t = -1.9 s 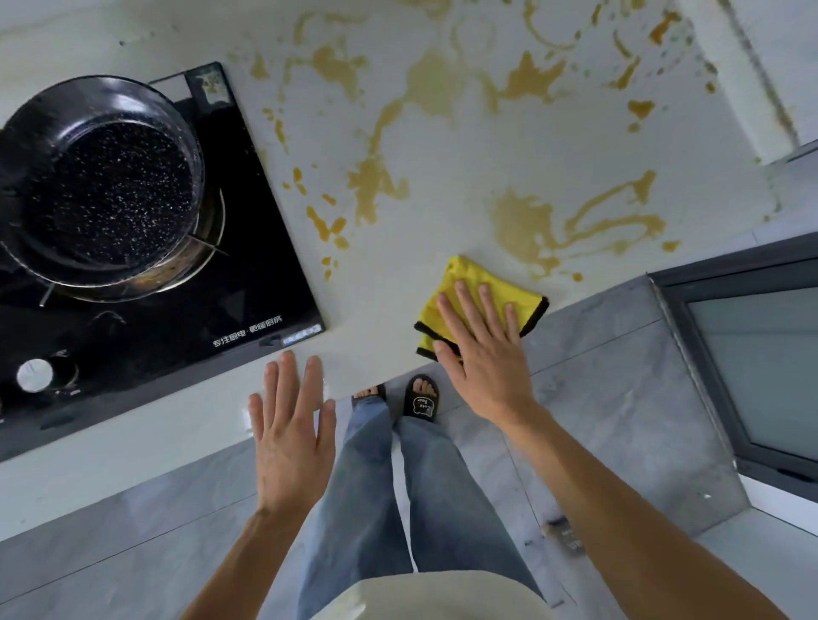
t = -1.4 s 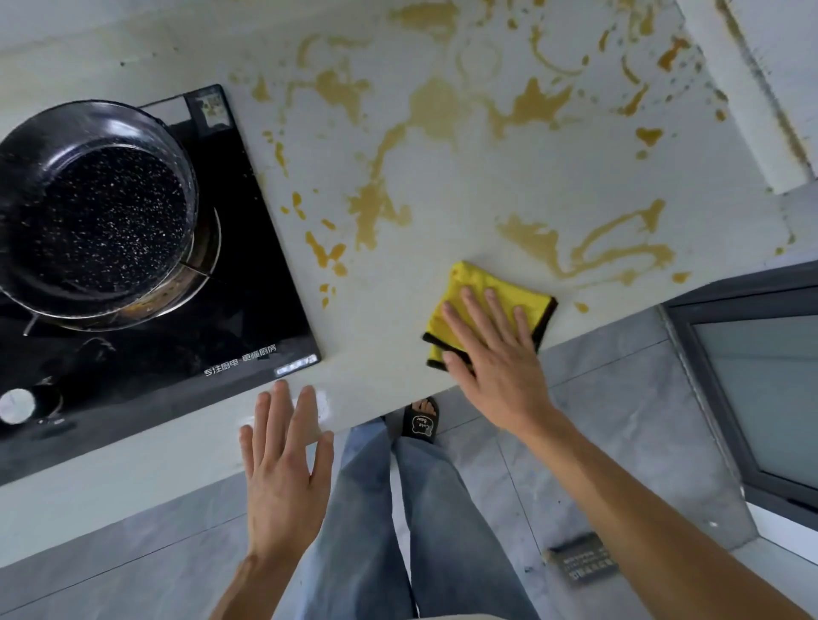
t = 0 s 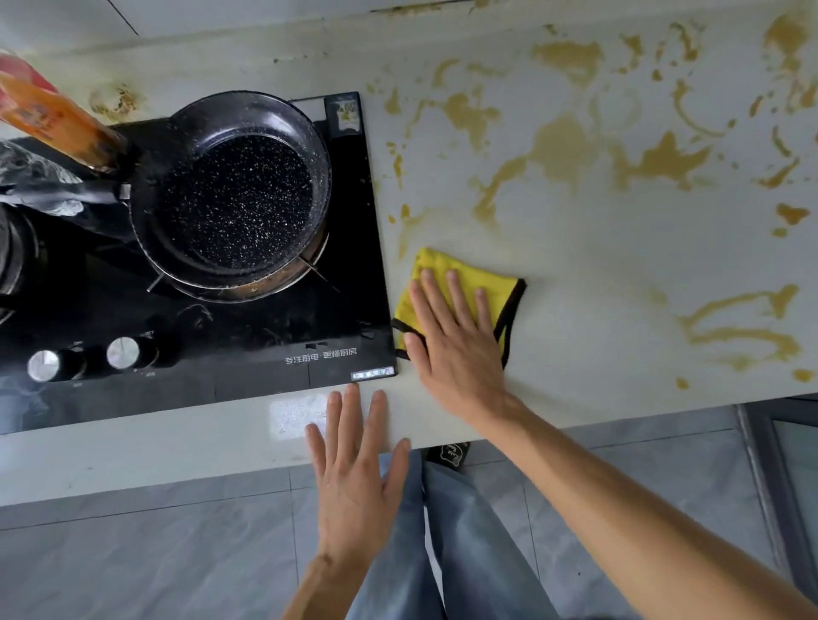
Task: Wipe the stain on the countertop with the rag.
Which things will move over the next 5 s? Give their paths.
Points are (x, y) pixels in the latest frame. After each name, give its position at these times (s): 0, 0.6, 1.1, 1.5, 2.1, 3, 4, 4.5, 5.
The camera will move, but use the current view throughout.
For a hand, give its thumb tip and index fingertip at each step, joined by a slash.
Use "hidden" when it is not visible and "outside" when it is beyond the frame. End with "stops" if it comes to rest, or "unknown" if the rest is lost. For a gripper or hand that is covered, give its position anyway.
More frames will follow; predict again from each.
yellow rag with black trim: (458, 307) (521, 312) (501, 226) (604, 245) (568, 179) (454, 184) (510, 138) (408, 96) (458, 127)
left hand: (400, 442)/(375, 396) (401, 443)/(375, 396) (405, 444)/(380, 398) (495, 345)/(477, 304) (480, 337)/(459, 295) (479, 341)/(457, 297) (465, 271)/(449, 238) (455, 237)/(432, 204) (455, 239)/(430, 205)
right hand: (413, 333)/(421, 283) (475, 337)/(498, 283) (457, 251)/(475, 198) (559, 273)/(576, 220) (525, 211)/(540, 160) (419, 218)/(416, 168) (470, 169)/(481, 119) (379, 124)/(369, 80) (421, 152)/(428, 105)

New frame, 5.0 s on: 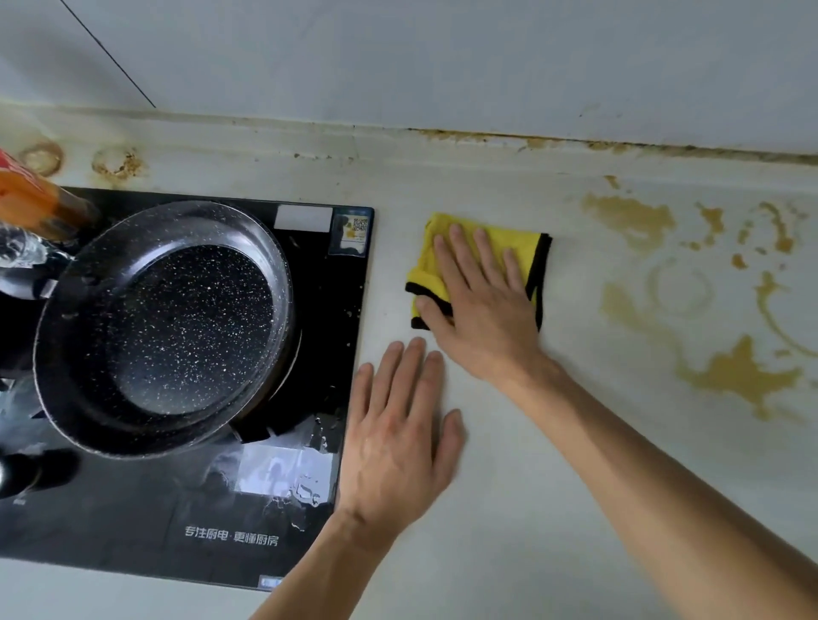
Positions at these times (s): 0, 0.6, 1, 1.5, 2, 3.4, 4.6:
yellow rag with black trim: (478, 274) (573, 297) (678, 230) (656, 299) (680, 368) (667, 458) (689, 512)
left hand: (446, 410)/(425, 357) (446, 410)/(426, 355) (446, 410)/(426, 355) (445, 411)/(425, 356) (449, 413)/(427, 358) (508, 448)/(494, 391) (506, 445)/(494, 395)
right hand: (426, 295)/(450, 238) (515, 314)/(542, 258) (617, 230)/(660, 190) (598, 314)/(622, 258) (616, 384)/(645, 323) (669, 398)/(693, 393) (653, 491)/(697, 452)

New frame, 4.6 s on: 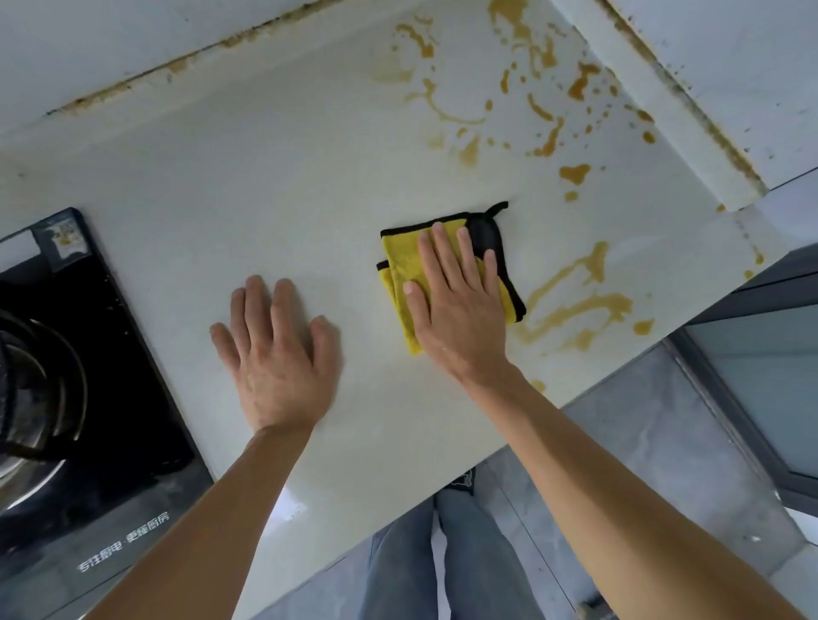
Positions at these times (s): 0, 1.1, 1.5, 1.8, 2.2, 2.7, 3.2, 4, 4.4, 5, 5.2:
yellow rag with black trim: (447, 277) (548, 280) (636, 290) (543, 265) (600, 194) (517, 176) (510, 149) (427, 139) (459, 168) (465, 163) (461, 173)
left hand: (310, 322)/(279, 292) (313, 325)/(285, 294) (318, 322)/(292, 292) (422, 275)/(397, 237) (423, 271)/(403, 238) (422, 270)/(401, 238) (422, 270)/(398, 234) (422, 274)/(389, 238) stops
right hand: (417, 280)/(432, 235) (510, 283)/(528, 236) (599, 292)/(615, 247) (510, 272)/(520, 226) (563, 191)/(584, 152) (482, 187)/(488, 144) (475, 154)/(482, 112) (397, 157)/(386, 118) (452, 199)/(419, 172) (404, 176)/(420, 159) (466, 154)/(470, 160)

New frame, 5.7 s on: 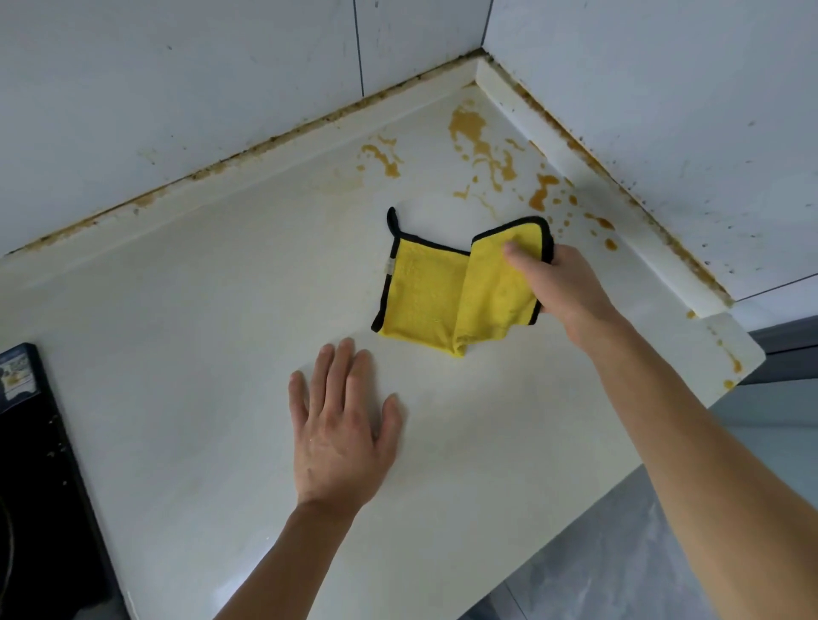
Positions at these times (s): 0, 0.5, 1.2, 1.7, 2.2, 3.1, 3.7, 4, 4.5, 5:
yellow rag with black trim: (463, 288) (506, 247) (441, 344) (447, 329) (410, 323) (361, 220) (325, 206) (394, 205) (426, 192) (453, 207)
left hand: (385, 398)/(354, 360) (387, 400)/(356, 360) (386, 403)/(357, 361) (387, 399)/(356, 359) (387, 397)/(353, 358) (388, 398)/(357, 359) (386, 396)/(356, 358) (388, 398)/(356, 359) (388, 398)/(357, 358) (416, 315)/(390, 283)
right hand: (506, 245)/(515, 278) (561, 157)/(588, 212) (361, 344)/(410, 367) (450, 287)/(467, 269) (386, 344)/(369, 303) (333, 231)/(325, 193) (296, 224)/(287, 187) (358, 215)/(362, 177) (392, 198)/(401, 161) (422, 217)/(422, 178)

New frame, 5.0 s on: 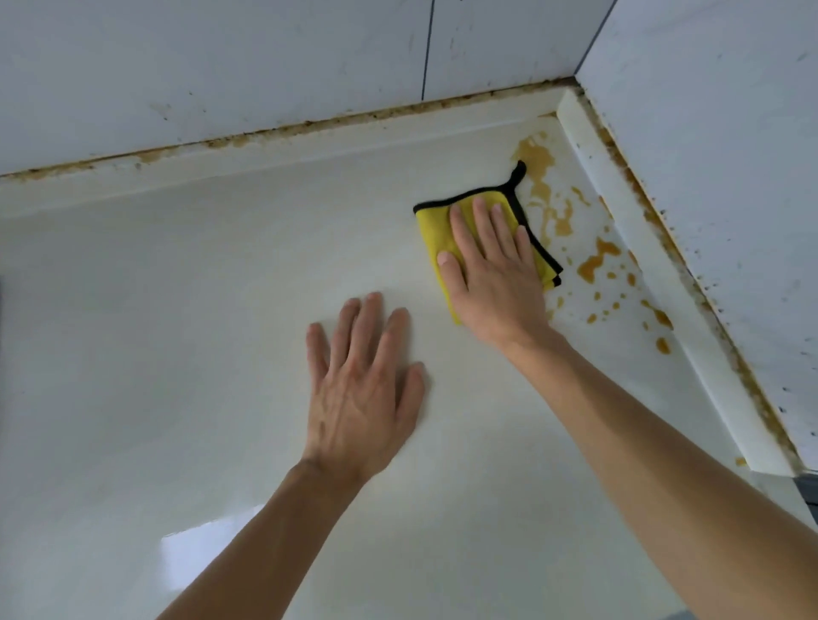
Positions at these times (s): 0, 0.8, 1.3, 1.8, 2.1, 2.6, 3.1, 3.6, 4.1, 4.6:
yellow rag with black trim: (487, 251) (594, 313) (627, 330) (607, 301) (588, 249) (576, 252) (543, 157) (530, 162) (530, 160) (565, 319)
right hand: (448, 254)/(461, 208) (558, 319)/(565, 272) (587, 331)/(599, 284) (569, 303)/(582, 258) (552, 249)/(569, 206) (542, 258)/(550, 212) (506, 157)/(521, 119) (493, 159)/(513, 120) (490, 158)/(513, 119) (527, 335)/(537, 284)

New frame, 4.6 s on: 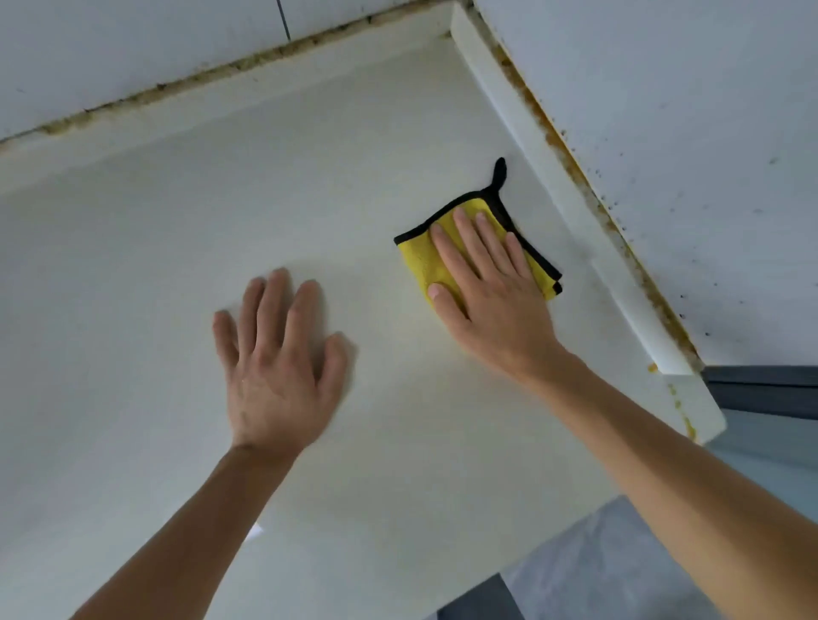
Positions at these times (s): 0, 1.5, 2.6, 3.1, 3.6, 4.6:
yellow rag with black trim: (477, 261) (659, 432) (593, 376) (562, 342) (546, 358) (550, 349)
left hand: (327, 337)/(300, 292) (484, 430)/(478, 371) (495, 430)/(480, 369) (465, 432)/(454, 371) stops
right hand: (441, 284)/(446, 229) (623, 442)/(644, 388) (556, 392)/(566, 336) (521, 363)/(527, 305) (558, 322)/(590, 314) (506, 365)/(512, 307)

